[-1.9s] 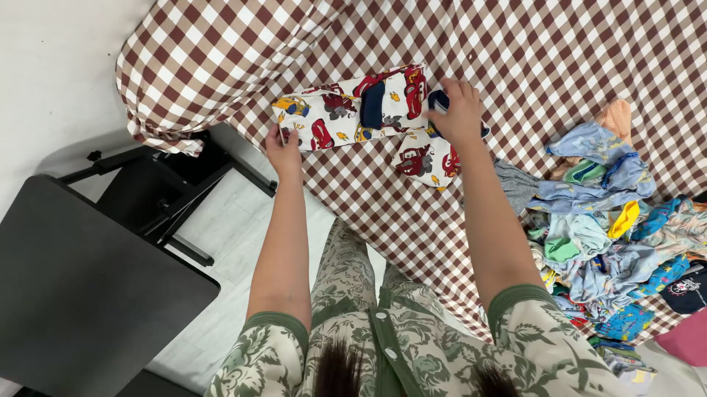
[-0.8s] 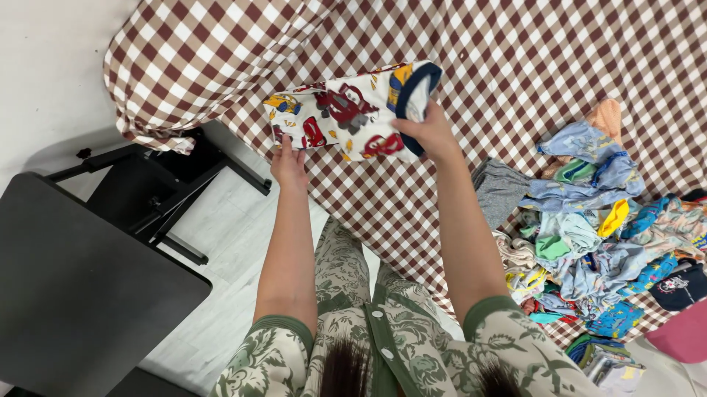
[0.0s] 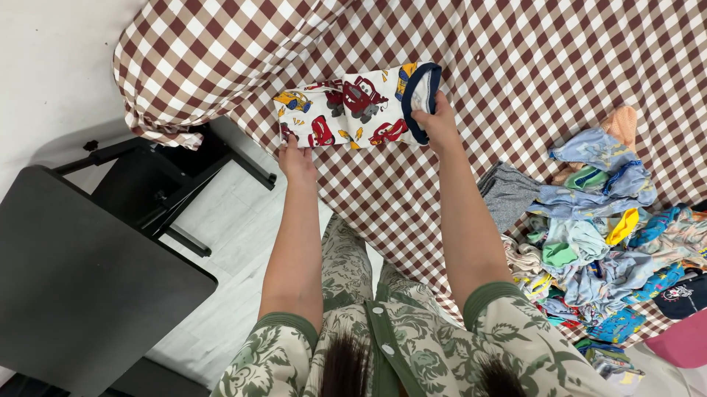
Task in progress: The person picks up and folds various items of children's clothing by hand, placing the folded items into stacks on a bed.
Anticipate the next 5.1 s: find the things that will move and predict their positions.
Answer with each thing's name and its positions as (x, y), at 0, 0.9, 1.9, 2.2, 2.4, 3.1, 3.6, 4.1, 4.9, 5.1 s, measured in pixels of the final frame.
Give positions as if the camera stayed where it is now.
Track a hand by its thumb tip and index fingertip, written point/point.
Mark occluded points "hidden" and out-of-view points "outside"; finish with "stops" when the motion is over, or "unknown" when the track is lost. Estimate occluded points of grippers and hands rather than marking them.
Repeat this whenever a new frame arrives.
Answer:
white cartoon-car print shirt: (359, 108) (365, 107) (396, 96) (397, 96) (396, 102) (404, 114) (419, 152) (421, 157) (422, 131) (425, 129)
left hand: (290, 136)/(290, 134) (300, 137)/(294, 124) (378, 113)/(382, 99) (382, 117)/(387, 88) (384, 124)/(389, 88) (390, 138)/(391, 137) (397, 163)/(381, 154) (402, 152)/(393, 136) (404, 139)/(402, 133) (386, 133)/(386, 130)
right hand: (414, 114)/(424, 90) (364, 112)/(367, 84) (416, 109)/(432, 99) (396, 110)/(396, 81) (396, 113)/(412, 82) (432, 118)/(453, 120) (435, 165)/(439, 151) (439, 161)/(450, 156) (436, 146)/(457, 136) (419, 153)/(433, 147)

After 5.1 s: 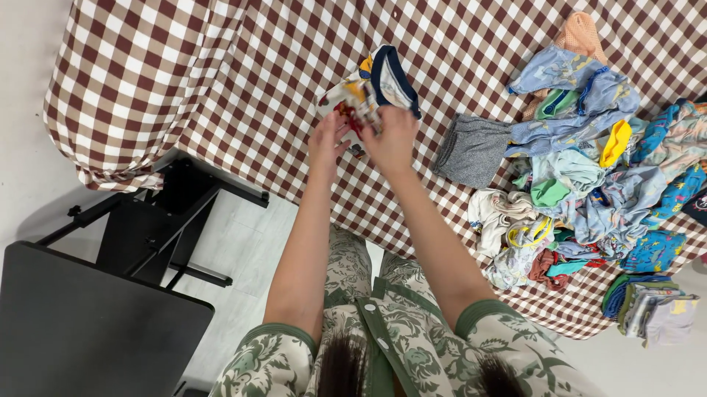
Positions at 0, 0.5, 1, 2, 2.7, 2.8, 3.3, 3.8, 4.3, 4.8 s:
white cartoon-car print shirt: (367, 99) (336, 122) (340, 123) (364, 108) (363, 107) (364, 106) (364, 110) (354, 112) (336, 117) (339, 116)
left hand: (330, 118)/(336, 114) (281, 160)/(269, 156) (284, 163)/(266, 160) (335, 120)/(329, 125) (314, 115)/(308, 107) (315, 115)/(308, 105) (326, 102)/(319, 89) (317, 103)/(299, 88) (328, 113)/(299, 103) (316, 114)/(299, 100)
right hand: (367, 125)/(378, 114) (337, 144)/(344, 118) (377, 132)/(374, 108) (446, 89)/(449, 68) (449, 87)/(454, 68) (439, 98)/(439, 78) (432, 105)/(432, 87) (415, 122)/(413, 92) (390, 115)/(388, 99) (393, 126)/(401, 107)

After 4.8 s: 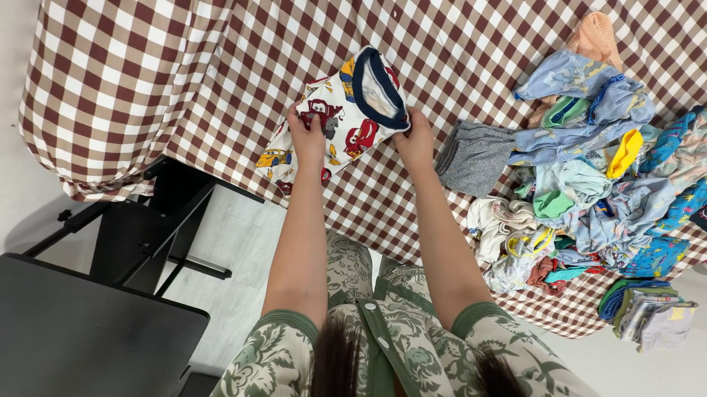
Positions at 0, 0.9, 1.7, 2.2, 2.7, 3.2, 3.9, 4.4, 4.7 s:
white cartoon-car print shirt: (340, 118) (341, 122) (333, 121) (334, 122) (338, 125) (351, 114) (360, 102) stops
left hand: (316, 117)/(298, 102) (313, 119)/(303, 102) (330, 129)/(300, 117) (322, 123)/(307, 121) (293, 158)/(268, 165) (333, 129)/(322, 125) (369, 108)/(373, 91) (379, 120)/(369, 81) (393, 141)/(367, 90)
right hand: (398, 127)/(407, 106) (406, 115)/(409, 114) (377, 108)/(388, 96) (333, 122)/(334, 93) (318, 128)/(310, 101) (338, 129)/(330, 101) (394, 101)/(400, 85) (356, 112)/(350, 88) (371, 90)/(370, 61)

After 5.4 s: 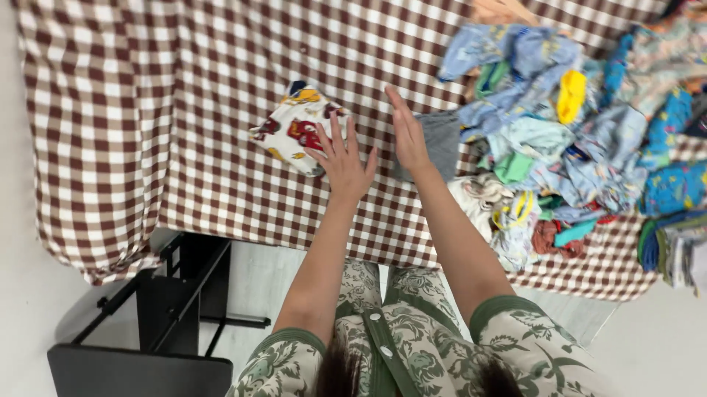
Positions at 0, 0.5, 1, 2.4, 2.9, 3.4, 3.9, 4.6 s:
blue dinosaur print pants: (600, 163) (619, 179) (609, 173) (685, 267) (691, 295) (703, 277) (673, 246) (701, 271)
left hand: (375, 148)/(348, 118) (521, 191)/(523, 165) (575, 194)/(556, 187) (700, 264)/(694, 259) outside outside outside outside
right hand: (398, 111)/(390, 89) (561, 193)/(562, 186) (557, 210)/(568, 195) outside outside outside (700, 274)/outside outside

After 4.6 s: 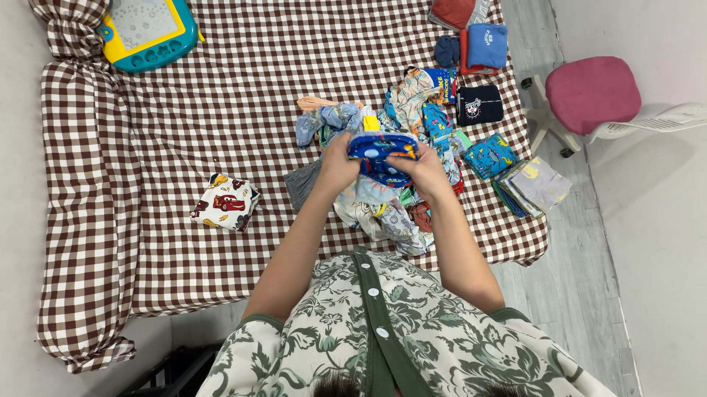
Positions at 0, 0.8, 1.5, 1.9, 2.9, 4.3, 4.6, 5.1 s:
blue dinosaur print pants: (382, 161) (377, 161) (393, 158) (386, 157) (391, 165) (426, 149) (413, 150) (380, 137)
left hand: (363, 157)/(359, 145) (366, 154)/(360, 140) (377, 161)/(372, 142) (371, 154)/(375, 147) (371, 138)/(372, 144) (327, 220)/(325, 197) (375, 164)/(361, 158) (286, 96)/(300, 103)
right hand: (394, 161)/(393, 148) (394, 161)/(392, 147) (404, 152)/(401, 141) (400, 153)/(396, 143) (400, 150)/(380, 142) (425, 143)/(423, 128) (447, 121)/(413, 121) (462, 122)/(456, 124)

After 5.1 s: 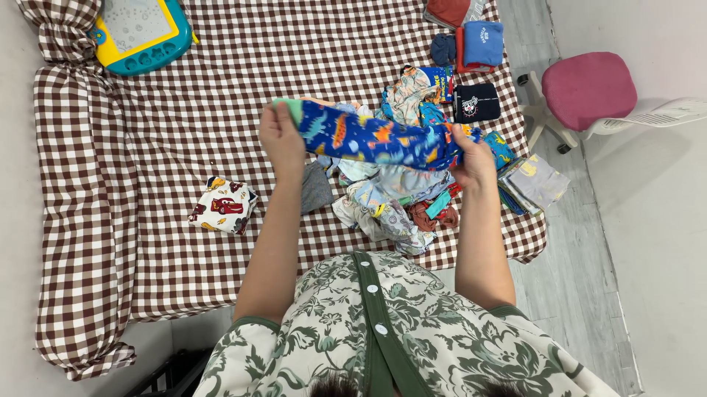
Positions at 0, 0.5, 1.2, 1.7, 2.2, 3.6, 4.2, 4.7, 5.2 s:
blue dinosaur print pants: (376, 141) (375, 138) (389, 151) (396, 157) (395, 157) (389, 160) (385, 157) stops
left hand: (283, 102)/(297, 109) (274, 109)/(260, 104) (393, 128)/(397, 119) (383, 155)/(384, 140) (382, 159)/(375, 142) (375, 146)/(372, 128) (373, 146)/(361, 127) (372, 140)/(361, 129) (368, 140)/(353, 121)
right hand: (455, 126)/(449, 128) (480, 115)/(456, 120) (417, 155)/(431, 137) (425, 143)/(417, 133) (425, 146)/(416, 137) (408, 154)/(404, 140) (414, 147)/(408, 137) (396, 156)/(396, 143) (395, 157)/(394, 141)

